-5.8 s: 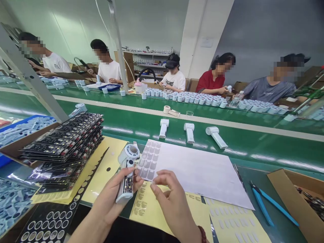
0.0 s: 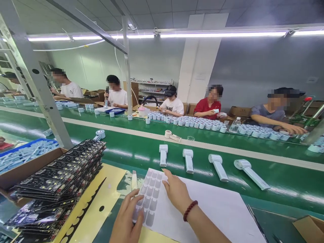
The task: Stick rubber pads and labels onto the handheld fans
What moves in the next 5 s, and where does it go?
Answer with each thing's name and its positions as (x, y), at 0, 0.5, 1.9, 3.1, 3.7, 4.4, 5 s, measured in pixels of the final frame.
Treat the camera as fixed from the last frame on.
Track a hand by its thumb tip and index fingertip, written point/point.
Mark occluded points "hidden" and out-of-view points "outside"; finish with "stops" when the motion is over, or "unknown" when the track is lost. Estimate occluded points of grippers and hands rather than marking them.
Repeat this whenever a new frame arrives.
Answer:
light blue handheld fan: (99, 136) (99, 136) hidden (136, 237) (134, 236) (115, 237) (112, 241)
small gray rubber pad: hidden hidden (163, 171) (155, 222) (154, 220) (152, 224) hidden
left hand: (138, 206)/(144, 197) (133, 142)/(126, 140) unknown
right hand: (167, 183)/(162, 173) (164, 178)/(160, 168) (166, 164)/(169, 163) outside/(156, 223) outside/(154, 220) (149, 236)/(153, 224) outside

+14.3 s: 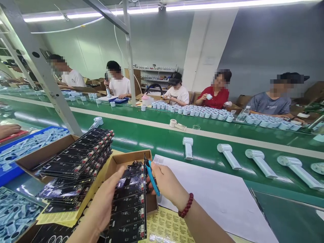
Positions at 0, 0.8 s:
black circuit board panel: (128, 205) (125, 194)
left hand: (127, 167)/(130, 166) (125, 170)/(130, 173)

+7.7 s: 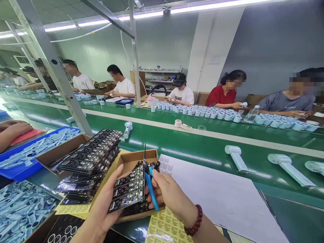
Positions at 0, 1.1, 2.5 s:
blue-handled cutting pliers: (150, 187) (153, 200) (157, 205)
black circuit board panel: (129, 190) (133, 186) (140, 182)
left hand: (129, 168)/(135, 172) (134, 168)/(133, 171) (141, 174)/(132, 176)
right hand: (152, 164)/(153, 186) (156, 178)/(154, 203) (158, 186)/(154, 212)

